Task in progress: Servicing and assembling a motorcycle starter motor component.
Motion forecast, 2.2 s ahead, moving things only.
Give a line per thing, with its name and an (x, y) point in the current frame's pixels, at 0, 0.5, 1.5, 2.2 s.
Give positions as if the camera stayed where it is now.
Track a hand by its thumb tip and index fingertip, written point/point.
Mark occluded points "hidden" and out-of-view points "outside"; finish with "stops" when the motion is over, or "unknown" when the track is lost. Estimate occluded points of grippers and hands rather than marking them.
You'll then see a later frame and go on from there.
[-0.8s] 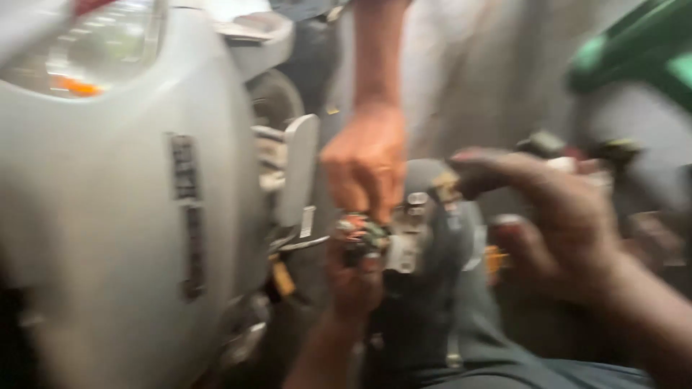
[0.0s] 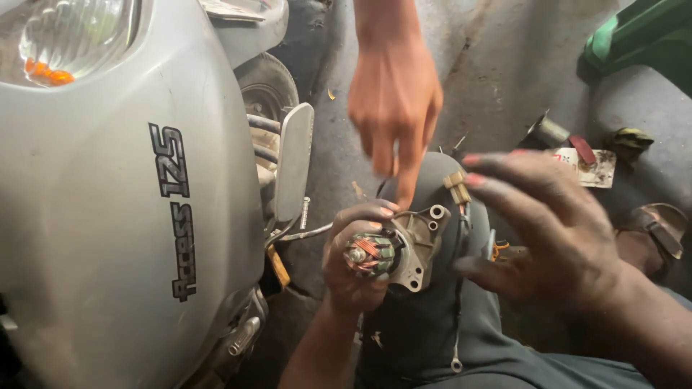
starter motor assembly with copper-wound armature: (391, 251) (450, 282) (466, 291) (543, 266)
left hand: (389, 272)/(377, 219) (434, 314)/(430, 237) (472, 331)/(487, 261) (521, 297)/(526, 214)
right hand: (453, 258)/(488, 167) (543, 311)/(551, 245) (502, 334)/(492, 279) (579, 349)/(607, 288)

